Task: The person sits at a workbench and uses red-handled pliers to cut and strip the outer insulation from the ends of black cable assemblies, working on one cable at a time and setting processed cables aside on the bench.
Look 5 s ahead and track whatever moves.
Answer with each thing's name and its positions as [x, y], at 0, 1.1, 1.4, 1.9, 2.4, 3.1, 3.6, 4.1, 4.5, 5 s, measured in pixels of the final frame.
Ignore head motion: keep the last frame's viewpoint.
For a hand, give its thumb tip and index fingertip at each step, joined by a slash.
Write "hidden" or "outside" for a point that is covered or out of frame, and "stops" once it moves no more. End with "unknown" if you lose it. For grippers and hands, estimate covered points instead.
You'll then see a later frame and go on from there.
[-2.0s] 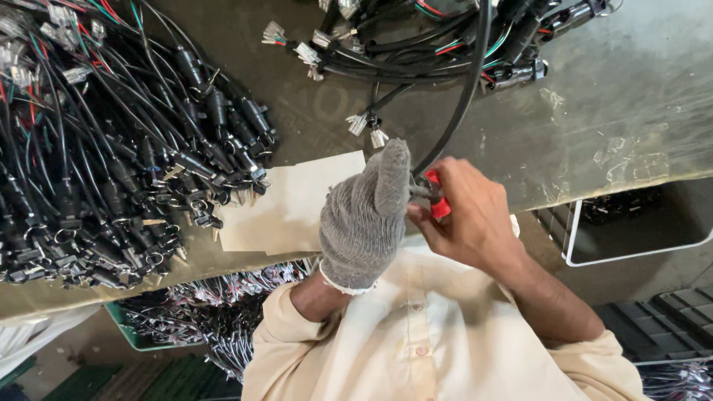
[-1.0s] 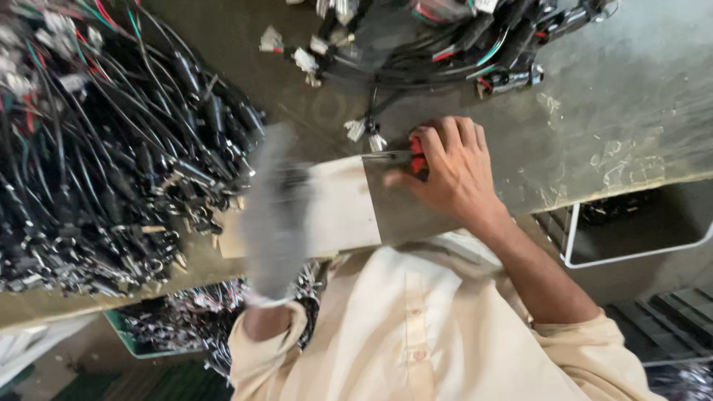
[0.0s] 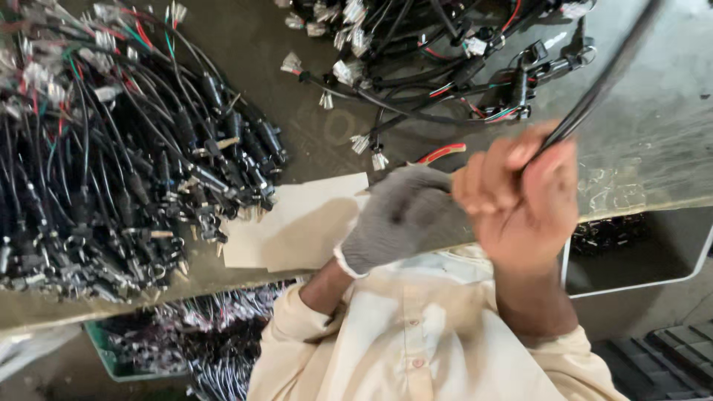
red-handled pliers: [429, 162] [429, 162] [429, 162] [429, 162] [429, 162] [429, 162] [429, 162] [434, 160] [430, 196] [425, 194]
black cable with key switch: [546, 145] [529, 247] [484, 202] [377, 192] [356, 174] [354, 176] [401, 117] [429, 136] [461, 160] [429, 147]
left hand: [443, 198]/[443, 177] [500, 272]/[506, 260] [432, 227]/[434, 207] [413, 195]/[402, 171] [414, 202]/[400, 147] [423, 236]/[432, 208] [414, 186]/[422, 159] [396, 195]/[406, 176] [402, 217]/[412, 171] [410, 233]/[388, 169]
right hand: [536, 177]/[501, 184] [646, 220]/[615, 238] [706, 150]/[645, 151] [426, 197]/[426, 166] [425, 201]/[423, 169] [425, 222]/[397, 206] [420, 187]/[432, 158] [441, 177]/[451, 149] [423, 197]/[434, 186] [422, 209]/[426, 182]

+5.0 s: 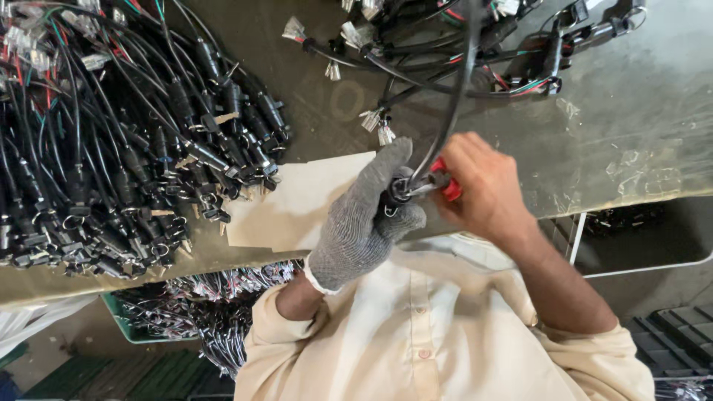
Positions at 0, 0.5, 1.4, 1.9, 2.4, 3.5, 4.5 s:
red-handled pliers: [443, 182] [447, 197] [434, 190] [427, 138] stops
black cable with key switch: [448, 125] [461, 137] [466, 159] [169, 100] hidden hidden hidden
black cable with key switch: [485, 95] [485, 95] [485, 95] [485, 95] [479, 82] [446, 205] [528, 227]
left hand: [422, 220]/[400, 150] [419, 212]/[398, 157] [416, 229]/[418, 166] [221, 161]/[157, 124] [431, 168]/[421, 113] [439, 190]/[466, 161] [485, 244]/[484, 232]
right hand: [435, 192]/[441, 163] [441, 202]/[449, 182] [414, 192]/[420, 172] [415, 109]/[446, 57] [491, 71]/[506, 57] [438, 235]/[423, 220] outside/[694, 186]

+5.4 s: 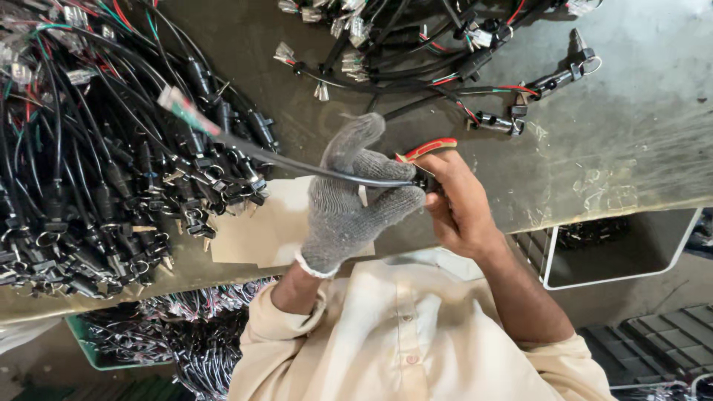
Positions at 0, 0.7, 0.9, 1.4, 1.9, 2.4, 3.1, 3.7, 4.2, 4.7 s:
red-handled pliers: [421, 155] [421, 155] [421, 155] [421, 155] [405, 169] [430, 194] [421, 192] [431, 201] [416, 199] [428, 199]
black cable with key switch: [345, 177] [368, 143] [348, 161] [361, 124] [395, 108] [461, 158] [422, 137] [443, 139] [433, 123] [464, 169]
left hand: [416, 199]/[373, 127] [414, 205]/[420, 162] [411, 221]/[423, 188] [405, 192]/[408, 167] [375, 181]/[385, 167] [394, 205]/[398, 159] [406, 218]/[388, 167] [404, 212]/[392, 168] [390, 202]/[382, 156] [404, 231]/[408, 172]
right hand: [424, 192]/[418, 162] [416, 195]/[405, 193] [411, 211]/[385, 186] [409, 188]/[405, 165] [401, 185]/[418, 151] [406, 189]/[427, 178] [409, 203]/[419, 178] [418, 203]/[432, 192] [398, 206]/[417, 188] [405, 202]/[413, 180]

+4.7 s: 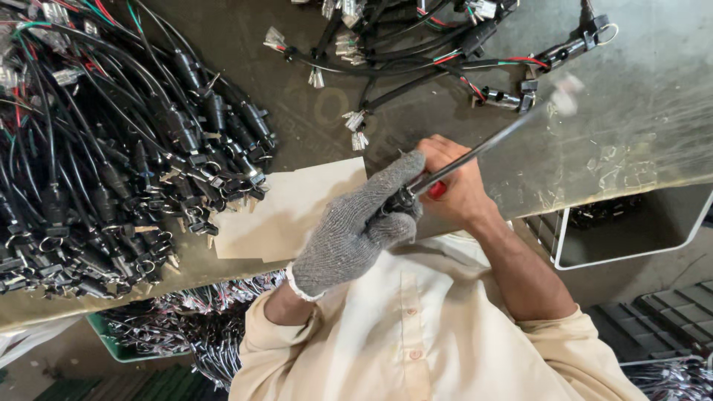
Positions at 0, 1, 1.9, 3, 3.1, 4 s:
red-handled pliers: [435, 186] [453, 107] stops
black cable with key switch: [474, 153] [140, 76] hidden hidden hidden hidden
black cable with key switch: [435, 74] [502, 80] [402, 282] [496, 249] [500, 245] [336, 181]
left hand: [411, 221]/[413, 158] [432, 192]/[415, 125] [416, 183]/[423, 151] [452, 261]/[456, 231] [439, 270]/[453, 238] [396, 197]/[358, 154]
right hand: [411, 189]/[418, 166] [502, 109]/[528, 110] [381, 333]/[362, 310] outside/[632, 267] outside/[633, 174] [410, 193]/[406, 160]

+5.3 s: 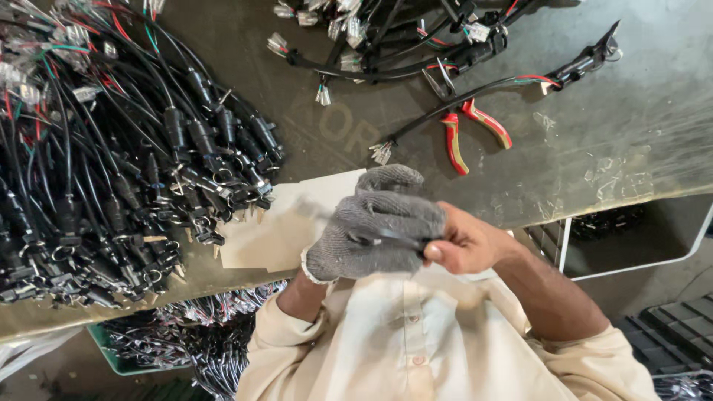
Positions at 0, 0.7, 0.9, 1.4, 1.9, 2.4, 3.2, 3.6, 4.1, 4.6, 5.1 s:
red-handled pliers: [460, 115] [460, 115] [457, 120] [575, 189] [452, 206] [434, 199] [461, 219] [451, 201] [447, 216] [439, 217] [438, 223]
black cable with key switch: [384, 235] [333, 129] [364, 115] [446, 148] [475, 169] [447, 144] [496, 200] [480, 159] [457, 154] [456, 144] [477, 223]
left hand: [416, 257]/[423, 232] [362, 178]/[373, 148] [372, 184]/[377, 169] [392, 201]/[418, 165] [405, 213]/[412, 171] [419, 239]/[399, 172] [420, 256]/[435, 197] [427, 246]/[419, 190] [418, 232]/[406, 177] [402, 221]/[405, 180] [413, 269]/[432, 212]
right hand: [421, 240]/[405, 227] [414, 171]/[459, 123] [438, 143]/[477, 112] [546, 209]/[527, 184] [423, 200]/[448, 190] [429, 210]/[420, 182] [447, 213]/[457, 198] [436, 205]/[440, 183] [427, 209]/[441, 195] [425, 223]/[439, 201] [393, 218]/[422, 210]

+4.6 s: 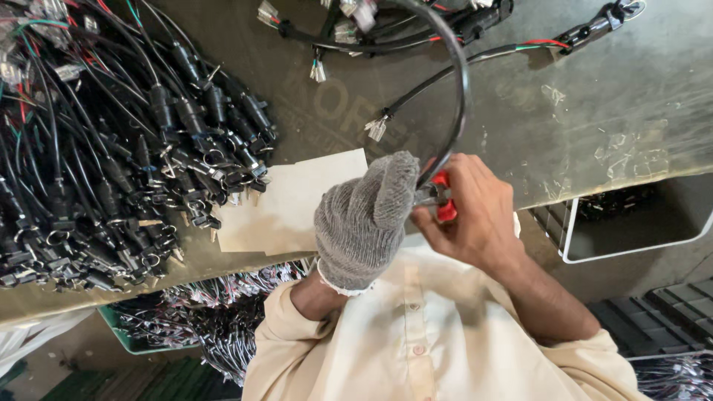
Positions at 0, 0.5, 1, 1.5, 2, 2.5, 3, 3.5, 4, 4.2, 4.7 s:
red-handled pliers: [441, 196] [440, 203] [421, 151] [436, 141] stops
black cable with key switch: [460, 117] [482, 202] [224, 104] [148, 62] stops
black cable with key switch: [504, 49] [504, 49] [504, 49] [511, 51] [407, 241] [377, 182] [492, 207] [358, 111] [317, 173] [333, 178] [336, 137]
left hand: [402, 202]/[404, 157] [413, 251]/[434, 191] [258, 159]/[206, 114] [403, 150]/[374, 101] [420, 151]/[440, 121] [368, 193]/[379, 173] [469, 229]/[448, 191] [374, 176]/[393, 155] [386, 183]/[362, 151] [405, 182]/[388, 153] [408, 173]/[393, 128]
right hand: [427, 203]/[441, 180] [394, 198]/[424, 190] [406, 171]/[431, 124] [494, 68]/[517, 52] [434, 261]/[410, 258] [389, 196]/[411, 180] outside/[635, 216] [410, 155]/[394, 118] [413, 176]/[405, 139] [419, 173]/[409, 142] [424, 169]/[409, 160]

